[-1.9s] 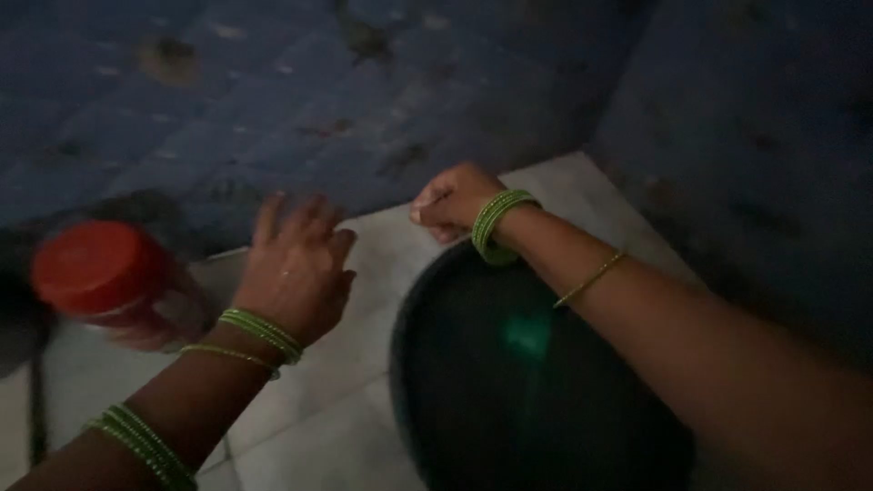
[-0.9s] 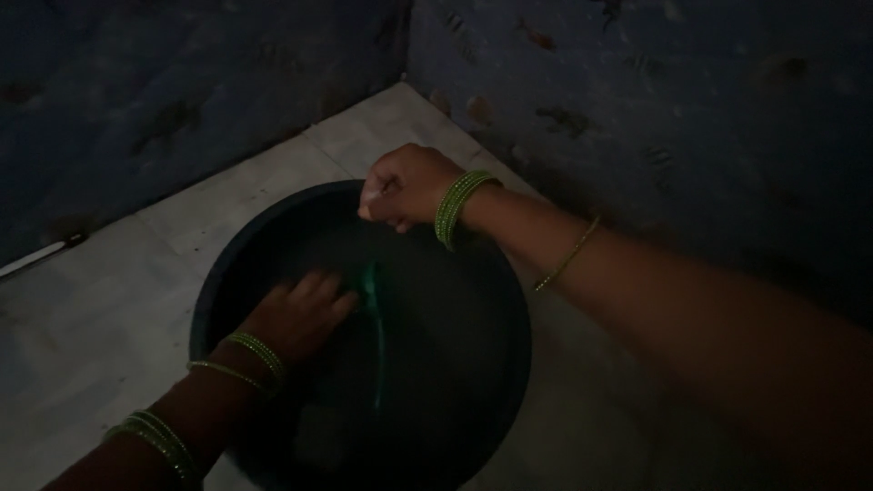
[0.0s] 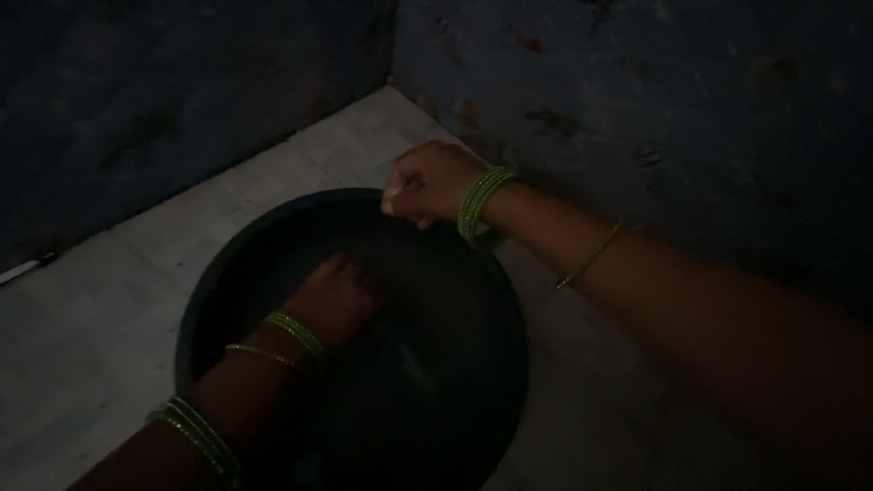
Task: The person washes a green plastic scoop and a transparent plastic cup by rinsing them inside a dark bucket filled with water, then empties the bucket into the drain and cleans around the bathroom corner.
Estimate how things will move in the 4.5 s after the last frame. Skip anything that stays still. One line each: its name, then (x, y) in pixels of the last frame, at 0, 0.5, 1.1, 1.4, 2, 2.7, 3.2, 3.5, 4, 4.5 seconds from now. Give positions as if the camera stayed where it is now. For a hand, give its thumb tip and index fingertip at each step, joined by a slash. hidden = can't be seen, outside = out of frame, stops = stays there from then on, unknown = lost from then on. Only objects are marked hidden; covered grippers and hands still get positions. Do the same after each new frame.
green plastic strainer scoop: (396, 341) (264, 297) (100, 274) outside outside outside outside outside outside outside
left hand: (368, 317)/(377, 309) (266, 246)/(276, 258) (116, 238)/(148, 246) (97, 240)/(132, 250) (66, 189)/(125, 230) (50, 193)/(102, 222) (49, 190)/(99, 228) outside/(10, 195) outside/(17, 201) outside/(20, 186)
right hand: (389, 209)/(396, 205) (351, 126)/(360, 125) (194, 220)/(138, 211) (134, 298)/(79, 226) (158, 272)/(110, 211) (118, 299)/(135, 257) (150, 275)/(140, 185) (69, 251)/(51, 112) (38, 129)/(59, 170) (4, 193)/(13, 193)

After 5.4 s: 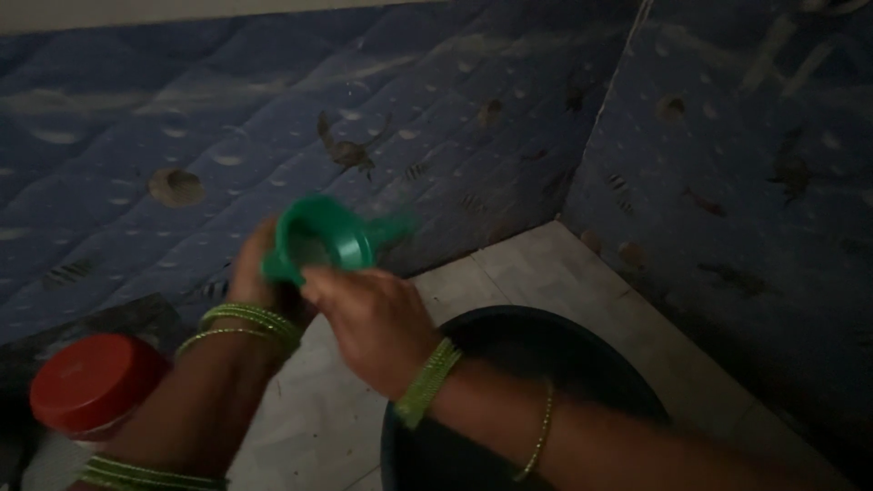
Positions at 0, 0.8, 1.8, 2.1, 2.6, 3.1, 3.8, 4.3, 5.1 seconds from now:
green plastic strainer scoop: (331, 240) (315, 283) (338, 316) (341, 314) (344, 327) (352, 312) (316, 256) (320, 251) (322, 315)
left hand: (274, 215)/(310, 228) (277, 216)/(310, 244) (321, 247)/(344, 279) (334, 242)/(365, 278) (330, 249)/(354, 271) (330, 236)/(358, 263) (263, 216)/(292, 231) (274, 210)/(304, 227) (281, 272)/(306, 283)
right hand: (316, 291)/(301, 271) (340, 314)/(333, 269) (332, 265)/(341, 232) (318, 259)/(348, 234) (312, 233)/(323, 239) (306, 215)/(311, 232) (281, 310)/(270, 263) (287, 289)/(283, 247) (365, 295)/(356, 300)

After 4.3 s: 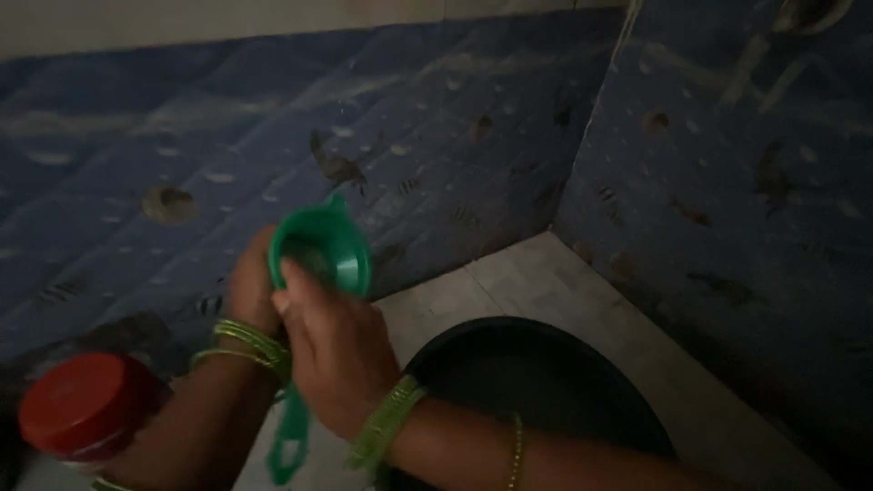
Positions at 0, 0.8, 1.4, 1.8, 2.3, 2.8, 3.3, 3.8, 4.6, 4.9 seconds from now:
green plastic strainer scoop: (318, 263) (323, 328) (338, 345) (325, 318) (328, 319) (348, 312) (351, 310) (356, 296) (347, 285) (346, 294)
left hand: (274, 225)/(303, 240) (282, 286)/(307, 296) (301, 306)/(327, 313) (288, 282)/(315, 284) (312, 292)/(315, 286) (317, 258)/(334, 274) (314, 247)/(322, 277) (343, 244)/(351, 271) (323, 237)/(331, 283) (317, 233)/(315, 271)
right hand: (285, 300)/(281, 259) (364, 306)/(356, 311) (381, 333)/(382, 341) (310, 372)/(311, 341) (315, 371)/(328, 378) (338, 288)/(331, 301) (377, 283)/(356, 265) (384, 308)/(367, 255) (368, 328)/(373, 253) (362, 331)/(362, 244)

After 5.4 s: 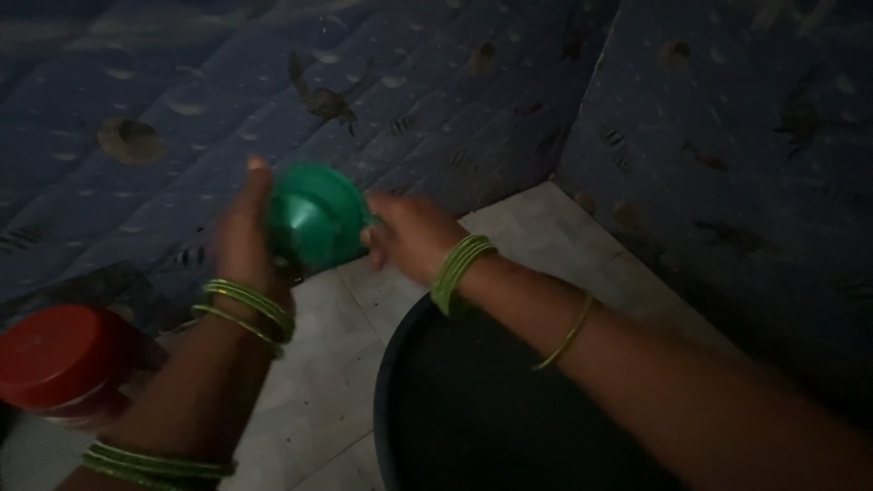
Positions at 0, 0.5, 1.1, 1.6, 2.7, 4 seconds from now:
green plastic strainer scoop: (321, 218) (276, 204) (302, 219) (306, 229) (255, 211) (252, 165)
left hand: (253, 153)/(271, 189) (214, 146)/(200, 206) (230, 171)/(291, 184) (300, 236)/(276, 202) (256, 210)/(259, 211) (316, 206)/(323, 184)
right hand: (363, 230)/(361, 233) (391, 267)/(386, 258) (351, 233)/(344, 240) (329, 243)/(357, 264) (333, 246)/(336, 258) (353, 253)/(339, 249)

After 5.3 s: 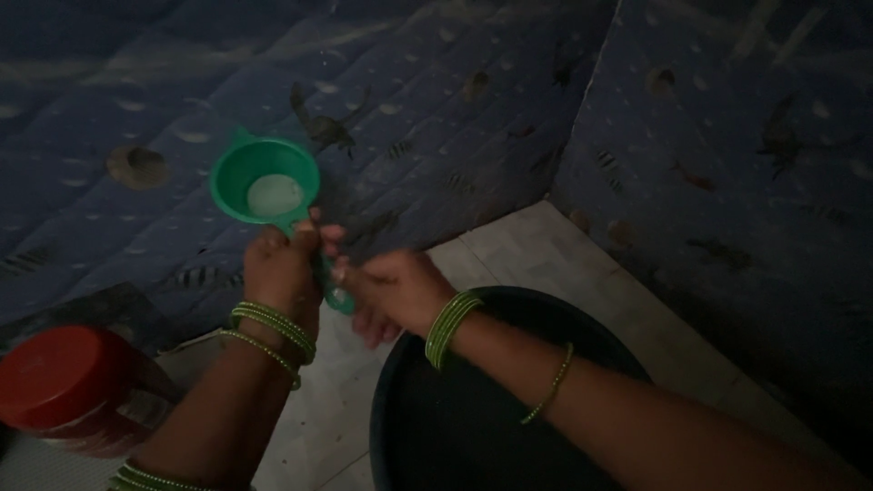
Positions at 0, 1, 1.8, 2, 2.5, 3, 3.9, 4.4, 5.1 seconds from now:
green plastic strainer scoop: (271, 190) (354, 236) (382, 285) (372, 265) (413, 292) (450, 362) (458, 373) (466, 384) (440, 366)
left hand: (313, 225)/(320, 219) (334, 261)/(312, 307) (362, 287)/(334, 312) (349, 277)/(326, 306) (395, 284)/(369, 319) (439, 355)/(423, 341) (431, 336)/(425, 344) (443, 364)/(432, 367) (407, 339)/(418, 354)
right hand: (339, 277)/(360, 313) (378, 238)/(402, 239) (370, 252)/(373, 237) (389, 233)/(404, 232) (425, 265)/(422, 264) (472, 349)/(456, 329) (477, 339)/(475, 343) (467, 355)/(482, 358) (458, 351)/(467, 319)

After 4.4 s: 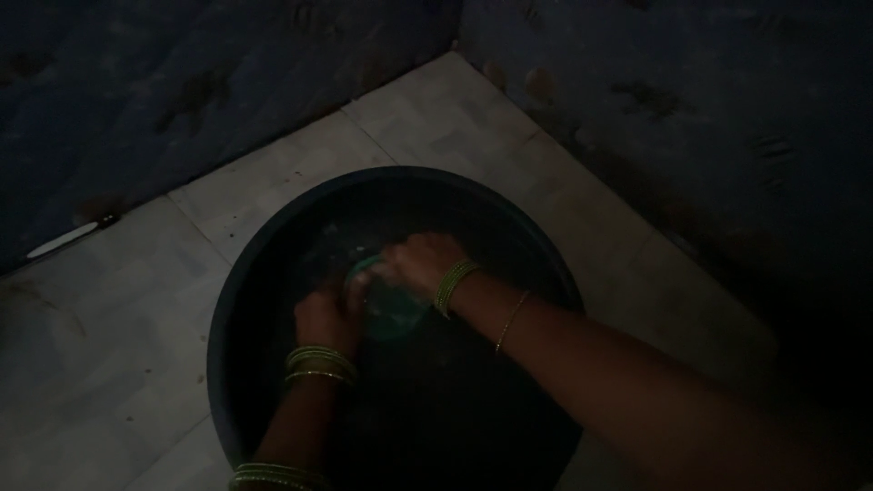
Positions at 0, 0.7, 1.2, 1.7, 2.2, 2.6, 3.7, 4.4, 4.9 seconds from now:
green plastic strainer scoop: (385, 301) (349, 288) (339, 310) (338, 297) (321, 276) (335, 273) (358, 296) (388, 358) (397, 381)
left hand: (356, 284)/(345, 288) (300, 263)/(323, 276) (304, 271)/(321, 270) (284, 269)/(329, 286) (299, 273)/(324, 276) (296, 272)/(330, 295) (335, 272)/(347, 255) (337, 289)/(344, 325) (328, 287)/(327, 283)
right hand: (379, 271)/(398, 271) (368, 267)/(374, 228) (319, 247)/(313, 262) (366, 326)/(347, 315) (343, 319)/(344, 308) (338, 327)/(320, 294) (368, 291)/(358, 291) (404, 237)/(396, 254) (376, 228)/(375, 252)

